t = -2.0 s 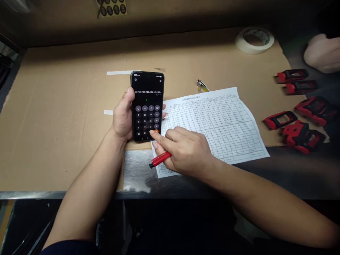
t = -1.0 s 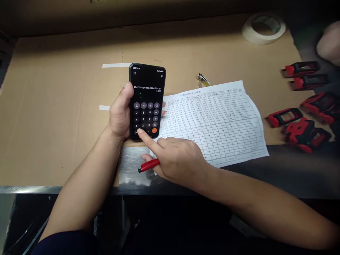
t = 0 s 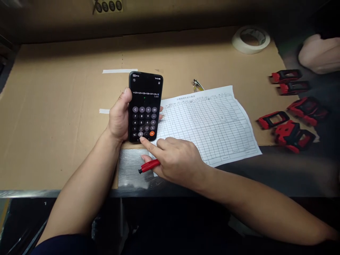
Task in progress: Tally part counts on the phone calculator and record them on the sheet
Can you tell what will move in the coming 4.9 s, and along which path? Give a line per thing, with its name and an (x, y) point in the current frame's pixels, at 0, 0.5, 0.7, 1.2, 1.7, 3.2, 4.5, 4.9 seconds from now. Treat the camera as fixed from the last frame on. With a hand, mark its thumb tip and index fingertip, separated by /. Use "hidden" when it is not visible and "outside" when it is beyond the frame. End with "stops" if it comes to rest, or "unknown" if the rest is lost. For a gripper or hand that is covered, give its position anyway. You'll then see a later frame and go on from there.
black smartphone: (146, 108) (143, 108) (143, 106) (141, 107) (132, 106) (144, 109) (144, 107) (139, 104)
red pen: (157, 163) (169, 162) (170, 163) (165, 167) (172, 151) (166, 144) (166, 155) (166, 163)
printed tally sheet: (203, 130) (203, 130) (203, 130) (197, 133) stops
left hand: (125, 82)/(156, 92) (125, 81)/(155, 91) (124, 80)/(154, 92) (120, 79)/(153, 94) (111, 79)/(146, 92) (125, 85)/(156, 96) (120, 81)/(155, 94) (111, 77)/(150, 92)
right hand: (145, 152)/(142, 137) (164, 149)/(165, 143) (162, 151)/(162, 142) (155, 159)/(151, 149) (168, 143)/(164, 138) (160, 136)/(153, 111) (156, 142)/(151, 134) (159, 152)/(155, 142)

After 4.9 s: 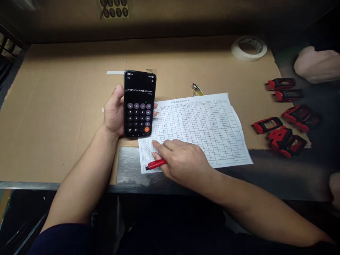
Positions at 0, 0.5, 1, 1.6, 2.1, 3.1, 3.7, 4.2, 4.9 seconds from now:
red pen: (164, 161) (163, 159) (165, 159) (159, 153) (160, 152) (168, 148) (168, 148) (167, 147) (167, 152)
left hand: (115, 78)/(151, 94) (117, 80)/(150, 94) (121, 80)/(150, 91) (127, 83)/(155, 90) (129, 82)/(156, 94) (125, 81)/(154, 94) (127, 82)/(153, 92) (127, 83)/(155, 93) (119, 79)/(151, 91)
right hand: (157, 151)/(154, 141) (158, 154)/(156, 148) (156, 150)/(156, 144) (157, 147)/(143, 127) (155, 143)/(145, 123) (163, 146)/(158, 130) (163, 145)/(158, 127) (163, 144)/(157, 118) (161, 151)/(159, 142)

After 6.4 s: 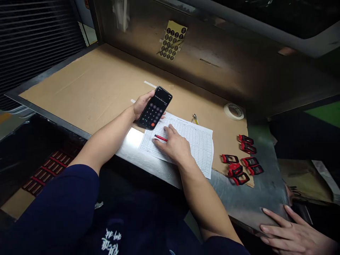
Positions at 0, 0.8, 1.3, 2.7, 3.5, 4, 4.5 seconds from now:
right hand: (154, 139)/(165, 127) (155, 139)/(165, 128) (159, 137)/(166, 128) (165, 138)/(166, 126) (163, 138)/(162, 121) (161, 137)/(162, 117) (150, 145)/(162, 125)

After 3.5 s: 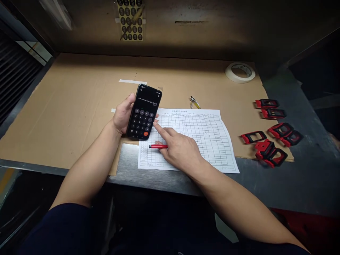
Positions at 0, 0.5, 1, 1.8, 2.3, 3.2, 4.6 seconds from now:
red pen: (165, 147) (162, 144) (164, 150) (158, 150) (153, 149) (156, 149) (168, 147)
left hand: (132, 89)/(156, 106) (135, 91)/(157, 107) (132, 91)/(155, 106) (136, 91)/(157, 101) (136, 91)/(159, 102) (132, 89)/(157, 99) (128, 87)/(156, 100)
right hand: (162, 143)/(154, 123) (159, 143)/(152, 120) (151, 156)/(156, 127) (153, 142)/(145, 129) (149, 147)/(140, 128) (147, 147)/(144, 131) (163, 145)/(162, 138)

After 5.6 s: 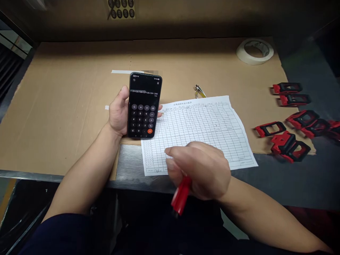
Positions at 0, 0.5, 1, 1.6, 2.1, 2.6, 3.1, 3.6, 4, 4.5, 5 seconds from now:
red pen: (184, 188) (196, 208) (170, 164) (164, 163) (165, 160) (168, 155) (165, 157) (169, 154) (171, 150) (172, 146) (174, 143)
printed tally sheet: (195, 134) (195, 134) (195, 134) (195, 134) (195, 134) (192, 136) (188, 140) (184, 142) stops
left hand: (115, 83)/(156, 95) (118, 82)/(156, 91) (119, 80)/(156, 95) (120, 81)/(155, 94) (122, 81)/(155, 95) stops
right hand: (169, 158)/(152, 154) (173, 158)/(157, 162) (161, 148)/(158, 149) (158, 161)/(158, 151) (155, 166)/(156, 142) (153, 161)/(161, 131) (151, 162)/(157, 134) (161, 152)/(160, 133) (162, 147)/(166, 130) (164, 143)/(168, 127) (165, 139)/(169, 126)

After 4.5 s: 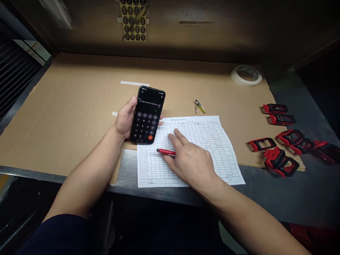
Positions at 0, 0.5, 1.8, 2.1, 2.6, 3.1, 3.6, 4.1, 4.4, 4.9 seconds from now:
red pen: (173, 154) (175, 151) (173, 154) (171, 156) (168, 158) (173, 154) (171, 154) (170, 152) (176, 151) (190, 135)
left hand: (132, 92)/(158, 104) (133, 92)/(158, 106) (134, 92)/(159, 106) (134, 92)/(159, 107) (139, 96)/(162, 108) (135, 92)/(161, 107) (138, 95)/(162, 109) (137, 94)/(162, 109) (134, 92)/(160, 107) (130, 90)/(157, 104)
right hand: (165, 150)/(170, 135) (167, 147)/(171, 134) (166, 149)/(164, 137) (164, 152)/(161, 131) (158, 152)/(162, 125) (165, 147)/(163, 140) (166, 151)/(161, 127) (165, 151)/(161, 129) (171, 143)/(163, 136) (181, 126)/(171, 132)

